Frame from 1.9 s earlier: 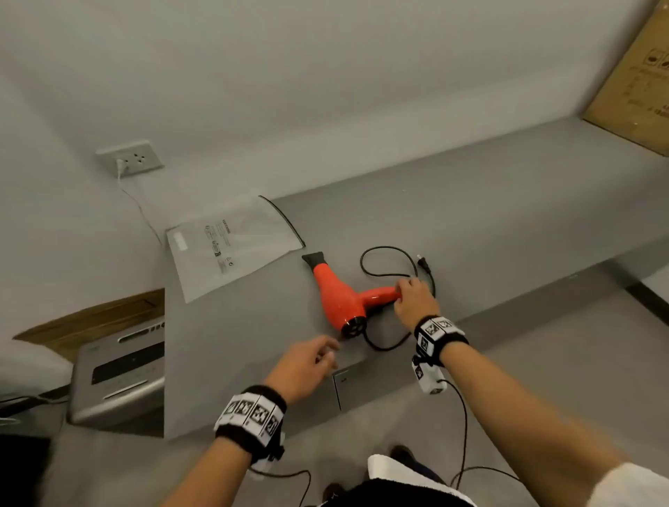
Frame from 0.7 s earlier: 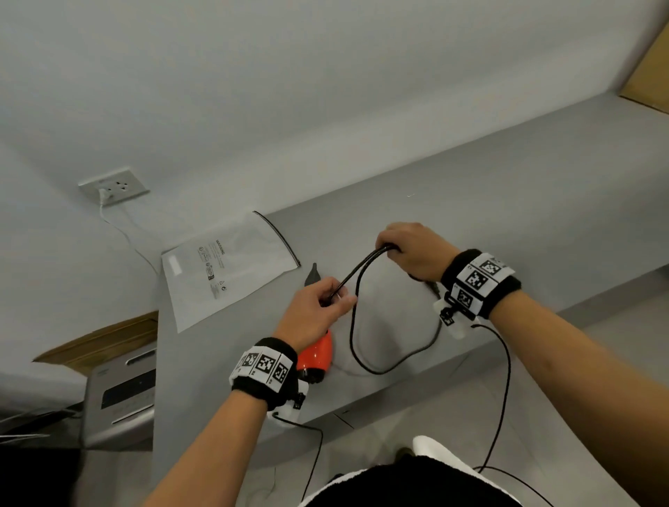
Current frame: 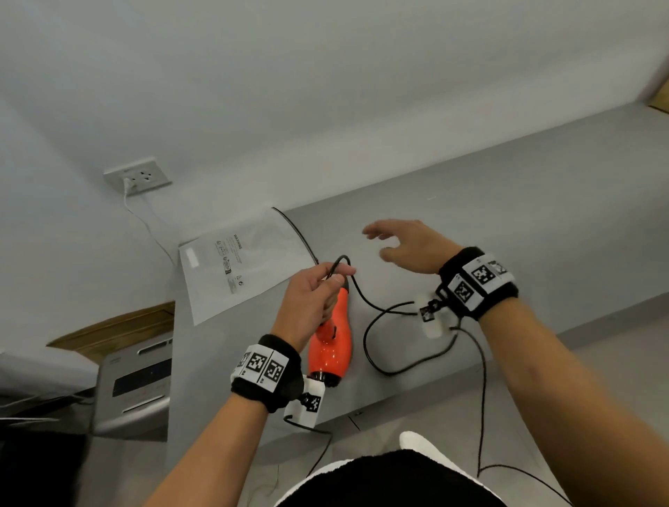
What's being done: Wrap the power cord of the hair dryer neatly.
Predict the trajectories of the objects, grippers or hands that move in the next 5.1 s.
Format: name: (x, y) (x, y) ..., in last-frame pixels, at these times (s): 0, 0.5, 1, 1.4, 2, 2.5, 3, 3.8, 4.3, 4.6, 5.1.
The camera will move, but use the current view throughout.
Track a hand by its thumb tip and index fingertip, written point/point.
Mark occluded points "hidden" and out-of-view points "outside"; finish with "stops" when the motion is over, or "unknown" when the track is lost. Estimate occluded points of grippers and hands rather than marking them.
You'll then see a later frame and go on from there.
orange hair dryer: (331, 340) (323, 339) (322, 350) (317, 354) (315, 360) (313, 355) (319, 352) (318, 351) (310, 358) stops
black power cord: (378, 312) (323, 305) (354, 257) (348, 266) (359, 270) (332, 270) (316, 284) (330, 271) (340, 279) (321, 279) (321, 274)
left hand: (336, 276)/(352, 272) (311, 273)/(316, 248) (321, 268)/(346, 280) (328, 270)/(331, 299) (319, 278)/(308, 308) (312, 268)/(331, 257) (312, 270)/(315, 240) (314, 272)/(330, 275) (316, 259)/(306, 294) (298, 255)/(317, 276) (318, 268)/(331, 255)
right hand: (383, 252)/(366, 233) (329, 321)/(338, 322) (330, 272)/(345, 251) (338, 265)/(339, 269) (362, 247)/(386, 258) (333, 294)/(336, 293) (326, 314)/(332, 314) (322, 274)/(328, 284) (330, 265)/(338, 277) (334, 321)/(338, 322) (331, 298)/(324, 295)

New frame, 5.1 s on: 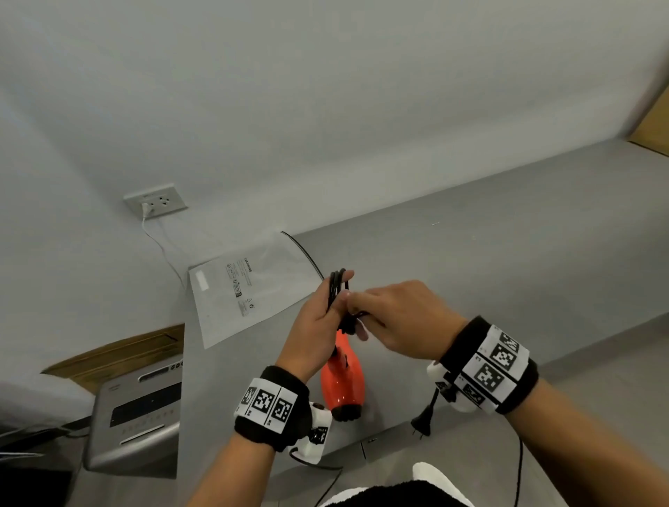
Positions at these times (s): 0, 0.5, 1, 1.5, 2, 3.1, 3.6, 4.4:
black power cord: (340, 295) (356, 307) (359, 307) (348, 304) (353, 299) (341, 305) (344, 304) (353, 302)
left hand: (345, 289)/(356, 275) (353, 283)/(364, 295) (341, 275)/(338, 308) (325, 276)/(320, 308) (327, 273)/(330, 305) (313, 271)/(318, 301) (317, 268)/(324, 297) (337, 275)/(353, 293)
right hand: (360, 316)/(352, 314) (358, 303)/(365, 302) (356, 306)/(376, 311) (407, 342)/(426, 354) (369, 278)/(358, 285) (410, 356)/(403, 364) (371, 301)/(362, 302) (384, 311)/(349, 295)

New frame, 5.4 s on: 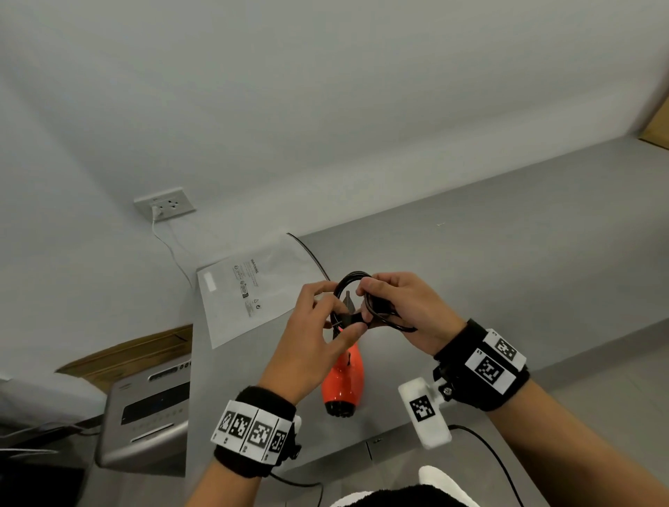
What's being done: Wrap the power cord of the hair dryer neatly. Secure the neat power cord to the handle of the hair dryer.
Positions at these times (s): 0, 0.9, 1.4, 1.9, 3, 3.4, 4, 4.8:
orange hair dryer: (344, 376) (350, 352) (355, 367) (356, 367) (348, 367) (355, 376) (347, 336) (356, 358)
black power cord: (363, 300) (346, 301) (367, 297) (365, 301) (379, 302) (385, 305) (402, 297) (403, 309)
left hand: (361, 326)/(348, 324) (303, 284)/(303, 278) (353, 297)/(367, 282) (348, 301)/(365, 286) (359, 303)/(372, 284) (374, 301)/(371, 278) (393, 327)/(410, 295) (362, 372)/(360, 344)
right hand: (363, 280)/(357, 296) (352, 279)/(346, 294) (374, 273)/(370, 282) (373, 272)/(362, 272) (400, 264)/(397, 271) (399, 280)/(400, 256) (396, 295)/(383, 299) (384, 328)/(386, 316)

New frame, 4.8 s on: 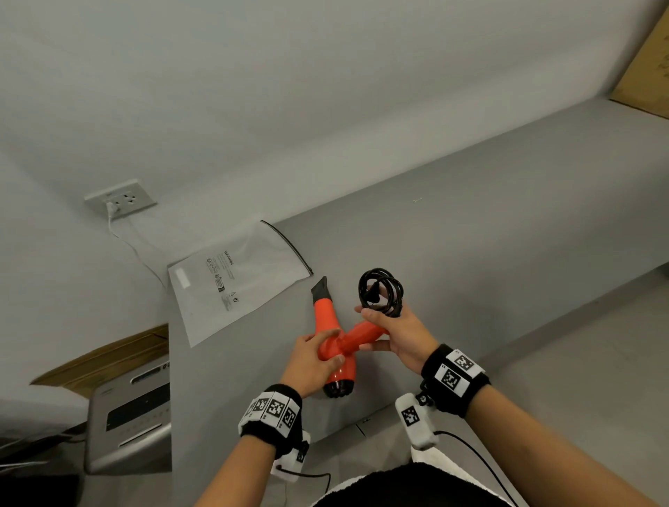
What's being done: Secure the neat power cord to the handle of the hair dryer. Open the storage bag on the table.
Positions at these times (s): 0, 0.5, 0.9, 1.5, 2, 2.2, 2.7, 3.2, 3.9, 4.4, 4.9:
orange hair dryer: (337, 345) (349, 368) (360, 373) (363, 374) (361, 376) (357, 367) (359, 366) (345, 349) (364, 343) (380, 339) (367, 348)
black power cord: (380, 292) (378, 294) (382, 300) (382, 297) (388, 298) (390, 300) (399, 296) (403, 297) (431, 293) (441, 301) (432, 301)
translucent zip storage bag: (234, 278) (234, 278) (234, 278) (234, 278) (234, 278) (234, 278) (234, 278) (234, 276) (248, 292) (242, 305) (238, 308)
left hand: (344, 357)/(340, 330) (376, 286)/(371, 277) (361, 292)/(365, 285) (363, 290)/(375, 290) (374, 302)/(381, 307) (375, 303)/(384, 311) (371, 311)/(380, 312) (294, 303)/(285, 280) (292, 322)/(299, 304) (293, 331)/(293, 319) (297, 309)/(297, 309)
right hand: (362, 313)/(364, 299) (369, 312)/(364, 301) (382, 306)/(377, 306) (373, 314)/(375, 298) (379, 310)/(378, 293) (379, 313)/(378, 296) (381, 307)/(383, 299) (387, 312)/(388, 306) (414, 303)/(415, 300) (427, 307)/(434, 316) (441, 318)/(438, 323)

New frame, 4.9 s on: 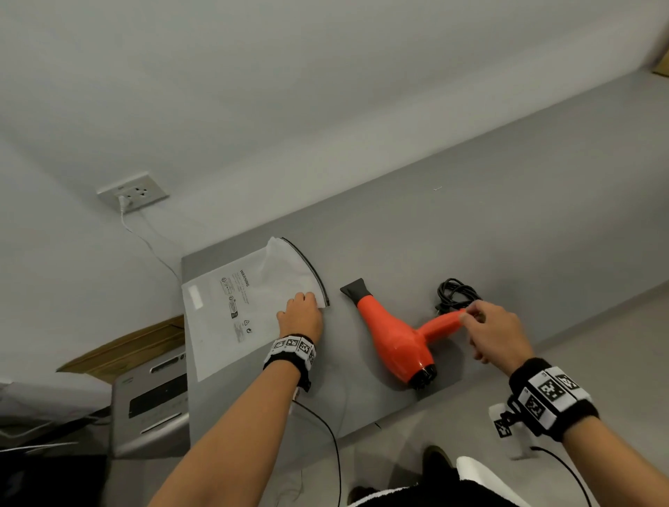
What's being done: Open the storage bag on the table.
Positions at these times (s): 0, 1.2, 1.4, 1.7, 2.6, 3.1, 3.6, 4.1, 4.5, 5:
translucent zip storage bag: (252, 303) (282, 343) (280, 346) (259, 343) (267, 371) (288, 380) (296, 366) (299, 378) (316, 373) (324, 362)
left hand: (312, 304)/(312, 304) (293, 361)/(286, 361) (288, 371)/(275, 368) (312, 331)/(300, 338) (318, 324)/(306, 331) (334, 347)/(315, 356) (347, 314)/(343, 326) (365, 343)/(358, 344) (356, 332)/(357, 334) (360, 334)/(367, 337)
right hand: (466, 317)/(462, 322) (308, 349)/(311, 351) (324, 334)/(325, 335) (323, 330)/(325, 330) (349, 288)/(347, 289) (368, 267)/(372, 275) (353, 267)/(347, 248) (361, 331)/(355, 322) (358, 321)/(359, 323) (358, 322)/(353, 328)

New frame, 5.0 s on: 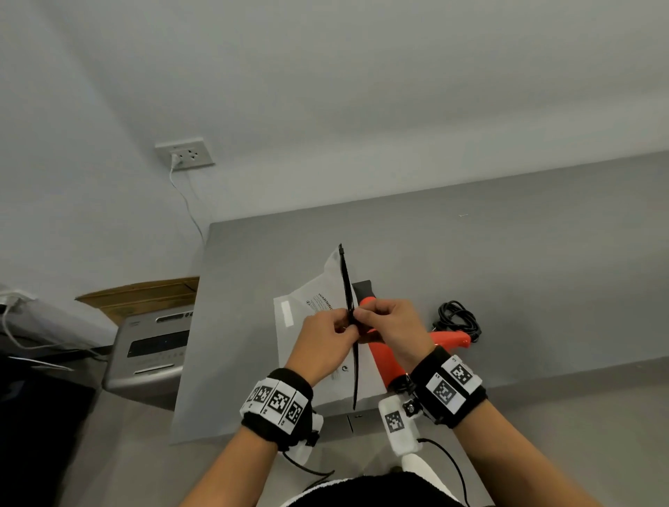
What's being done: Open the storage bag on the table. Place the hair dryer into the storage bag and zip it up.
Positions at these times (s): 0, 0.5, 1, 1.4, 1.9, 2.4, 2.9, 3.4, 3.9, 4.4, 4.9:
orange hair dryer: (389, 353) (389, 353) (401, 348) (398, 348) (388, 355) (372, 362) (371, 317) (365, 317) (357, 299) (366, 277) (355, 303)
black power cord: (457, 319) (457, 319) (456, 315) (450, 305) (449, 295) (433, 282) (453, 285) (441, 278) (453, 279) (459, 284) (410, 269)
translucent zip storage bag: (319, 329) (328, 316) (311, 347) (305, 351) (264, 343) (277, 319) (323, 282) (325, 282) (342, 261) (363, 260) (317, 269)
left hand: (356, 324)/(362, 328) (308, 279)/(311, 277) (360, 331)/(378, 332) (362, 344)/(377, 335) (307, 324)/(314, 309) (316, 297)/(321, 279) (352, 308)/(360, 289) (357, 318)/(352, 295) (325, 317)/(324, 305) (375, 334)/(374, 330) (368, 250)/(366, 252)
right hand: (357, 312)/(351, 317) (414, 314)/(410, 315) (456, 313)/(456, 335) (444, 294)/(437, 310) (425, 307)/(431, 308) (408, 298)/(420, 294) (424, 283)/(431, 282) (407, 282)/(414, 285) (419, 278)/(424, 279) (419, 281)/(429, 288) (372, 301)/(385, 291)

